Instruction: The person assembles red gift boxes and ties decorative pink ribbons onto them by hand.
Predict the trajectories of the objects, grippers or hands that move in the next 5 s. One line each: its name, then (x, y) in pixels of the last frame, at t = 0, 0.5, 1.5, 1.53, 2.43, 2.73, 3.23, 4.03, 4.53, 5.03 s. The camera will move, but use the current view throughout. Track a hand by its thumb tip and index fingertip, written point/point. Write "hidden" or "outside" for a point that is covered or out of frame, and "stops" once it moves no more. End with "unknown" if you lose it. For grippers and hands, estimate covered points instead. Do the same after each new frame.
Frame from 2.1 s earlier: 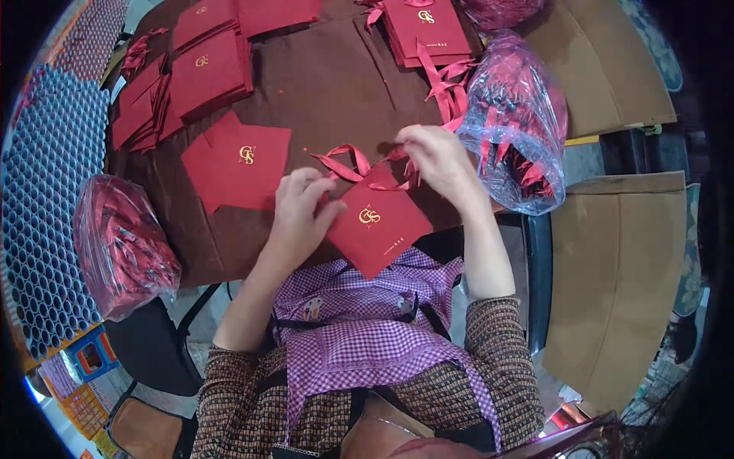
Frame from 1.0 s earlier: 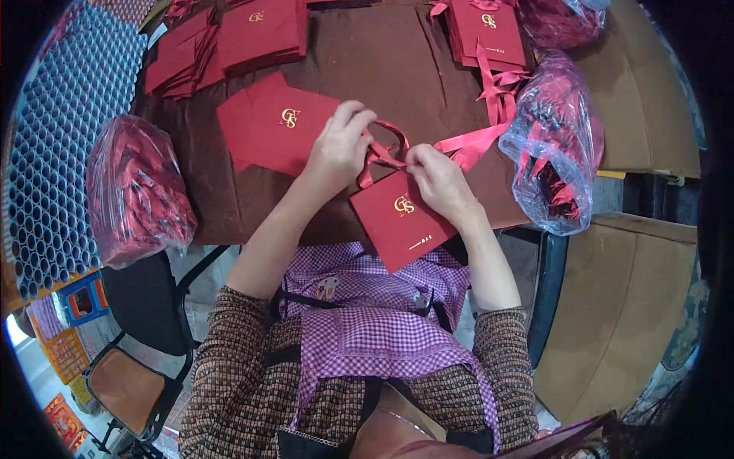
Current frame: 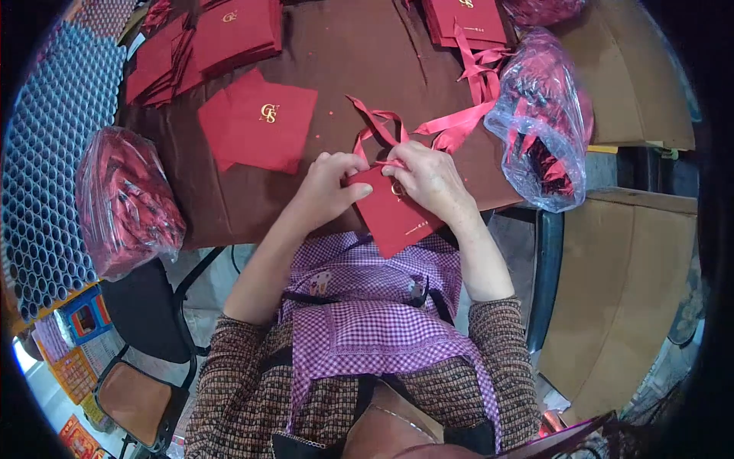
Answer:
red paper gift bag with gold logo: (398, 204) (404, 188) (394, 183) (394, 183) (400, 184) (398, 184) (398, 184) (400, 171) stops
pink satin ribbon: (390, 164) (399, 144) (410, 155) (410, 155) (410, 155) (408, 155) (407, 155) (402, 142) stops
left hand: (362, 191)/(362, 166) (366, 165)/(365, 156) (363, 168)/(364, 154) (363, 168)/(364, 156) (360, 167)/(363, 155) (358, 166)/(362, 155) (363, 165)/(363, 156) (353, 161)/(354, 149) (356, 161)/(357, 149) (356, 159)/(362, 149)
right hand: (387, 171)/(395, 161) (407, 150)/(411, 138) (386, 179)/(390, 179) (385, 178)/(389, 179) (379, 174)/(391, 182) (378, 175)/(388, 182) (376, 175)/(385, 182) (372, 167)/(382, 172) (372, 170)/(383, 177) (371, 174)/(377, 177)

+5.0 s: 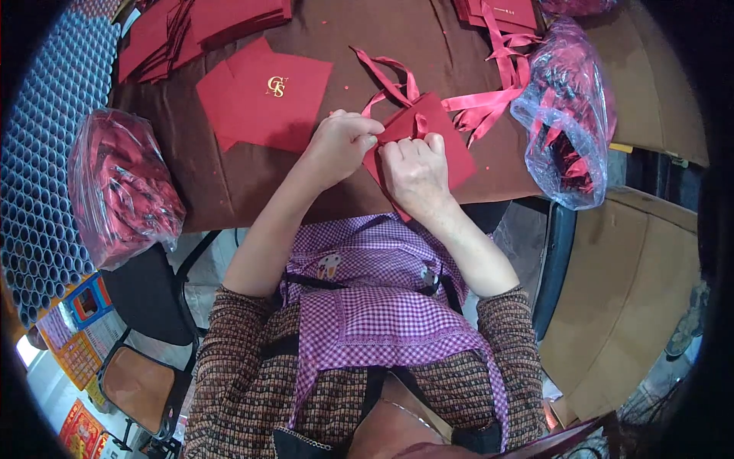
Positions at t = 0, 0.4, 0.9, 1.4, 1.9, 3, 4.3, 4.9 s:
red paper gift bag with gold logo: (417, 154) (416, 149) (426, 158) (434, 188) (426, 189) (405, 128) outside outside
red paper gift bag with gold logo: (279, 102) (279, 102) (279, 102) (279, 102) (279, 102) (279, 102) (272, 107) (365, 139)
pink satin ribbon: (420, 125) (413, 119) (428, 130) (428, 186) (423, 191) (375, 77) outside outside
left hand: (372, 138)/(378, 128) (370, 133)/(375, 127) (381, 138)/(389, 131) (399, 162)/(421, 149) (405, 153)/(416, 142) (335, 96)/(333, 88) (284, 94)/(281, 58) (354, 105)/(355, 98)
right hand: (387, 155)/(393, 158) (382, 144)/(391, 151) (393, 158)/(403, 150) (421, 152)/(411, 146) (414, 154)/(407, 150) (438, 169)/(428, 112) (494, 88)/(487, 72) (444, 122)/(445, 114)

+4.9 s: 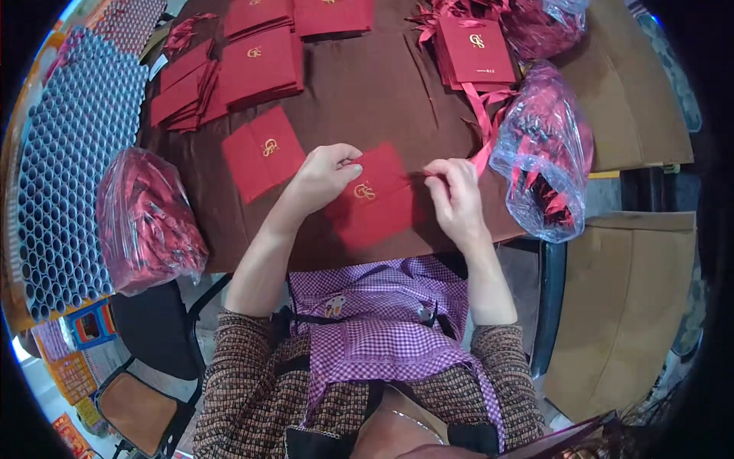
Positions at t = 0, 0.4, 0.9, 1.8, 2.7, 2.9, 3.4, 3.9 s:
red paper gift bag with gold logo: (367, 197) (385, 216) (383, 225) (383, 223) (389, 221) (389, 224) (399, 221) (387, 217)
pink satin ribbon: (459, 170) (445, 181) (449, 182) (451, 176) (455, 175) (453, 175) (460, 163) (402, 176)
left hand: (357, 168)/(358, 161) (379, 186)/(383, 176) (384, 199)/(387, 186) (384, 199)/(388, 184) (388, 200)/(390, 181) (388, 198)/(392, 181) (389, 187)/(396, 180) (345, 158)/(346, 154)
right hand: (431, 179)/(431, 172) (408, 194)/(411, 189) (408, 201)/(413, 198) (406, 201)/(410, 198) (404, 201)/(411, 203) (403, 203)/(411, 203) (411, 190)/(410, 173) (417, 181)/(415, 169)

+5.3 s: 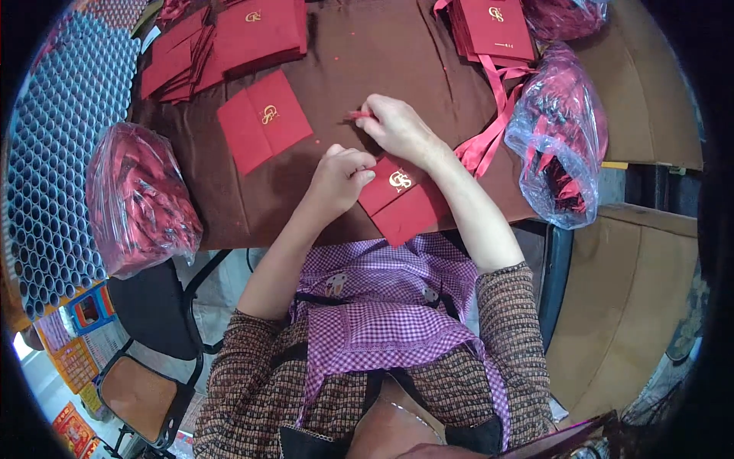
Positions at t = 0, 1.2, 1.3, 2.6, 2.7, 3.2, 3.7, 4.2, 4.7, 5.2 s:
red paper gift bag with gold logo: (406, 195) (418, 187) (419, 185) (420, 184) (422, 181) (428, 191) (427, 183) (433, 195) (444, 200) (428, 198)
pink satin ribbon: (373, 124) (428, 149) (429, 149) (418, 141) (419, 138) (418, 188) (416, 200) (384, 170) (419, 182) (401, 171)
left hand: (370, 175)/(370, 163) (380, 175)/(381, 169) (381, 174)/(382, 167) (391, 189)/(398, 175) (391, 188)/(397, 173) (386, 178)/(398, 168) (393, 193)/(394, 189) (331, 145)/(332, 138) (372, 187)/(382, 172) (365, 180)/(367, 173)
right hand: (364, 121)/(369, 116) (419, 180)/(419, 171) (414, 186)/(415, 178) (406, 186)/(408, 183) (405, 185)/(407, 180) (424, 175)/(420, 168) (423, 184)/(420, 178) (431, 177)/(429, 173) (459, 147)/(461, 127) (450, 235)/(437, 210)

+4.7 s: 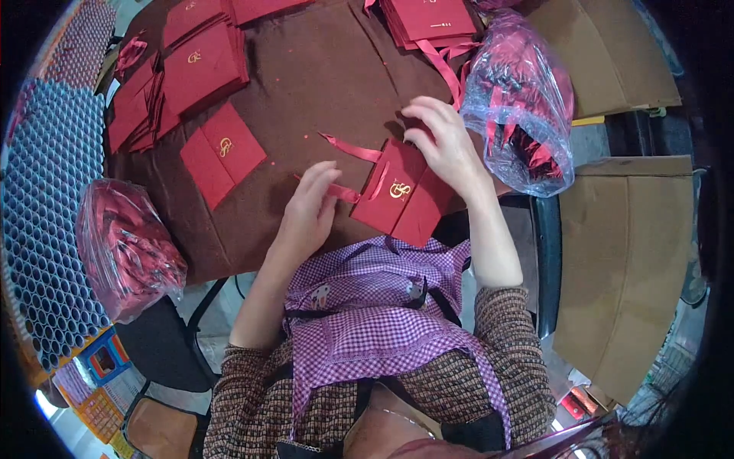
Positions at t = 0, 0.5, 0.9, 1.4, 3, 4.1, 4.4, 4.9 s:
red paper gift bag with gold logo: (405, 194) (392, 195) (359, 167) (338, 170) (346, 210) (354, 212) (363, 220) (359, 218)
pink satin ribbon: (377, 181) (362, 173) (304, 123) (289, 138) (317, 143) (314, 156) (321, 155) (308, 154)
pink satin ribbon: hidden hidden hidden (430, 123) (420, 141) (412, 145) (368, 187) (360, 184)
left hand: (333, 196)/(338, 180) (325, 190)/(326, 184) (305, 180)/(296, 160) (304, 175)/(300, 164) (335, 186)/(337, 165) (336, 186)/(342, 168) (338, 185)/(351, 178) (324, 174)/(330, 175)
right hand: (409, 138)/(407, 118) (424, 227)/(403, 205) (395, 186)/(381, 176) (412, 168)/(410, 163) (354, 171)/(357, 168) (360, 173)/(353, 155) (364, 167)/(358, 163) (367, 170)/(363, 168)

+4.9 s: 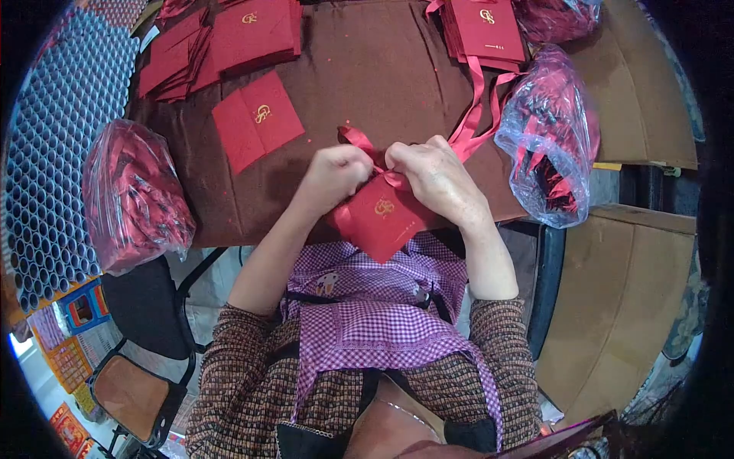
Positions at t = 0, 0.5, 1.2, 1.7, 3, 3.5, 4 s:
red paper gift bag with gold logo: (387, 212) (390, 195) (387, 195) (385, 196) (396, 198) (394, 195) (408, 182)
pink satin ribbon: (357, 138) (380, 125) stops
pink satin ribbon: (395, 179) (446, 151) (430, 147) (400, 161) (402, 161) (402, 160) (416, 158)
left hand: (358, 163)/(363, 165) (329, 160)/(322, 142) (326, 180)/(327, 167) (351, 191)/(345, 173) (353, 197)/(347, 182) (354, 195)/(347, 181) (388, 190)/(384, 184)
right hand: (404, 168)/(401, 165) (472, 114)/(471, 107) (484, 122)/(485, 117) (382, 188)/(381, 179) (374, 190)/(379, 186) (371, 194)/(378, 191) (395, 187)/(403, 186)

